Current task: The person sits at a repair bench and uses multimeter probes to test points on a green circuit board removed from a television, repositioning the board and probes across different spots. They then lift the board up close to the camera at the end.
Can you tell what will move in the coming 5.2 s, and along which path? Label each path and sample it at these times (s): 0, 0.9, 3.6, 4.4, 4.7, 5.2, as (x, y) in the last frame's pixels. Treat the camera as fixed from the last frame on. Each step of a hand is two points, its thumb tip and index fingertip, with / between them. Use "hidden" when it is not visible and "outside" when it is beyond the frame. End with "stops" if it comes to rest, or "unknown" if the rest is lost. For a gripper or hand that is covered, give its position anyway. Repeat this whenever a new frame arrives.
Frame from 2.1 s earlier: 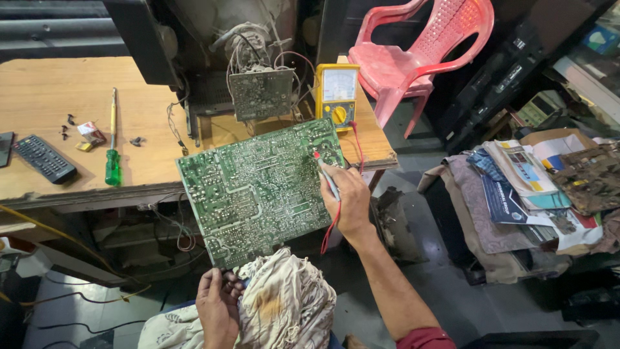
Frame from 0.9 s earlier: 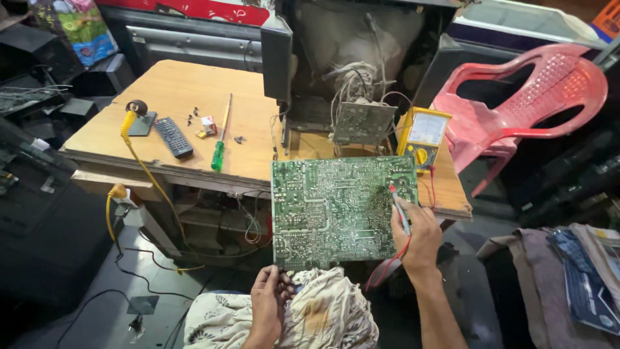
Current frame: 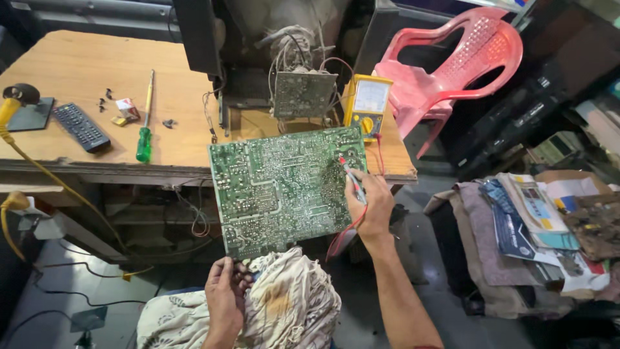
red and grey multimeter probe: (354, 181) (351, 180) (436, 204) (438, 198) (448, 202) (452, 203)
right hand: (349, 180)/(351, 171) (347, 183)/(351, 173) (431, 200)/(433, 189) (429, 195)/(429, 186) (439, 200)/(439, 191) (445, 200)/(445, 192)

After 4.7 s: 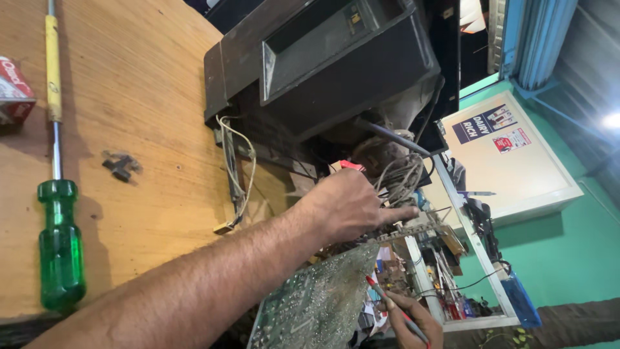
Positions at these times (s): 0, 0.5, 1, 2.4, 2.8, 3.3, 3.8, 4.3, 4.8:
red and grey multimeter probe: (399, 310) (402, 311) (404, 310) (375, 297) (372, 295) (368, 289) (370, 288) (366, 289) (362, 297)
left hand: (371, 211)/(414, 211) (358, 212)/(382, 209) (369, 215)/(369, 209) (303, 222)/(314, 193) outside outside outside outside outside
right hand: (392, 306)/(389, 295) (396, 307)/(393, 297) (399, 307)/(396, 295) (371, 296)/(370, 285) (371, 295)/(367, 285) (367, 288)/(364, 280) (368, 288)/(365, 279) (363, 288)/(363, 278) (358, 297)/(362, 288)

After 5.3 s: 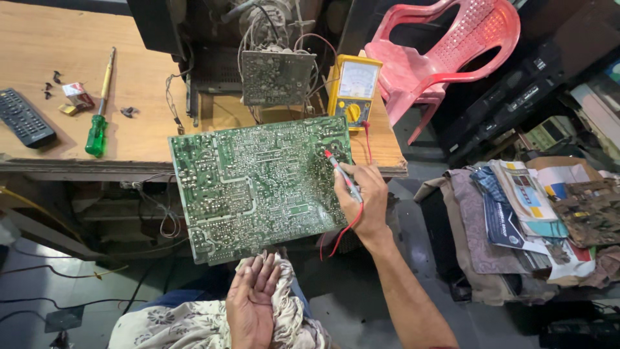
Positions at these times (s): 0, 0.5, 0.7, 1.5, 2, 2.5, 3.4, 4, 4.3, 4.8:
red and grey multimeter probe: (344, 175) (336, 178) (336, 178) (335, 179) (356, 188) (357, 193) (364, 210) (367, 205) stops
right hand: (338, 175)/(342, 167) (330, 180)/(333, 169) (330, 180)/(334, 169) (329, 182)/(334, 170) (349, 186)/(355, 175) (351, 192)/(355, 182) (356, 207)/(360, 197) (361, 204)/(364, 193) stops

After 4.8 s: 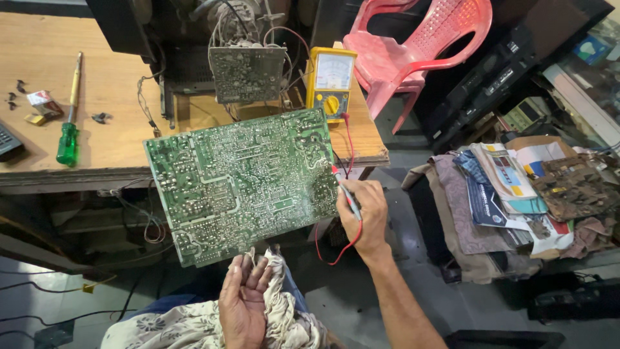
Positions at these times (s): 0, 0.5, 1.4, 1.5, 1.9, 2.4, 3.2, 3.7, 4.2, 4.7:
red and grey multimeter probe: (348, 194) (349, 189) (354, 184) (354, 185) (353, 186) (352, 186) (322, 277) (326, 272) (360, 239) (360, 231)
left hand: (234, 271)/(241, 256) (236, 269)/(245, 256) (243, 264)/(253, 250) (244, 266)/(253, 249) (245, 267)/(253, 249) (245, 266)/(252, 245) (243, 265)/(248, 244) (237, 267)/(246, 245) (236, 268)/(246, 247) (244, 266)/(239, 249)
right hand: (341, 192)/(343, 182) (344, 190)/(345, 181) (348, 183)/(349, 173) (347, 183)/(349, 174) (346, 183)/(349, 174) (347, 184)/(349, 172) (315, 276)/(315, 265) (321, 269)/(320, 258) (355, 230)/(348, 228) (351, 217)/(346, 215)

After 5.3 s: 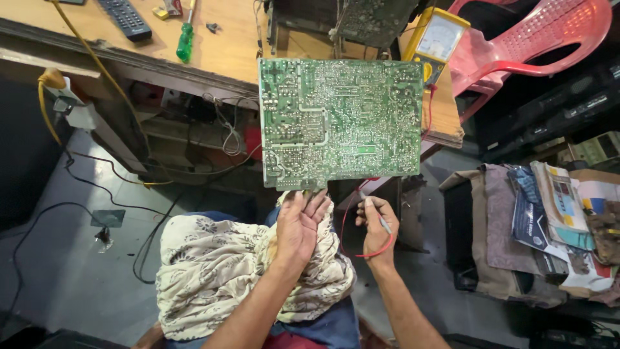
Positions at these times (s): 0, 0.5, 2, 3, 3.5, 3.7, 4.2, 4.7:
red and grey multimeter probe: (378, 214) (374, 215) (318, 226) (317, 222) (313, 222) (315, 225) (313, 226) (311, 226)
right hand: (370, 202)/(364, 201) (370, 206)/(366, 200) (310, 214)/(313, 204) (308, 212)/(309, 199) (305, 213)/(308, 199) (306, 213)/(310, 201) (305, 213)/(308, 202) (302, 217)/(305, 202)

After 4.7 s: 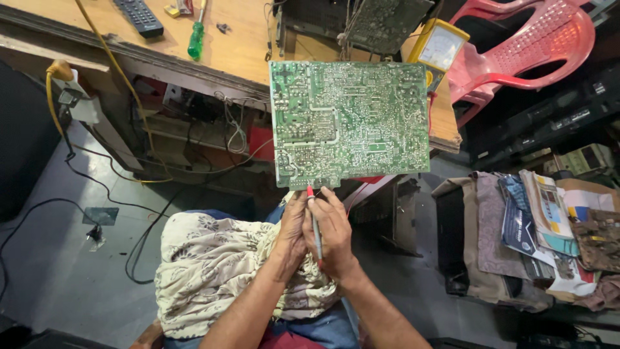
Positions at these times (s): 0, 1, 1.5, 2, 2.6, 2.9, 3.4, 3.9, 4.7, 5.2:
red and grey multimeter probe: (315, 225) (311, 230) (314, 227) (315, 224) (313, 223) (325, 220) (336, 206) (340, 198) (338, 186) (335, 194)
left hand: (305, 190)/(312, 185) (297, 189)/(308, 184) (301, 188)/(318, 189) (298, 187)/(315, 186) (298, 189)/(315, 189) (299, 189)/(308, 187) (299, 187)/(308, 183) (300, 188)/(311, 184) (298, 182)/(311, 178) (295, 170)/(306, 169)
right hand: (306, 215)/(310, 201) (304, 219)/(306, 208) (306, 216)/(308, 206) (305, 214)/(309, 200) (304, 213)/(308, 200) (314, 211)/(314, 197) (323, 202)/(321, 191) (330, 196)/(327, 188) (331, 184)/(326, 180) (328, 187)/(322, 184)

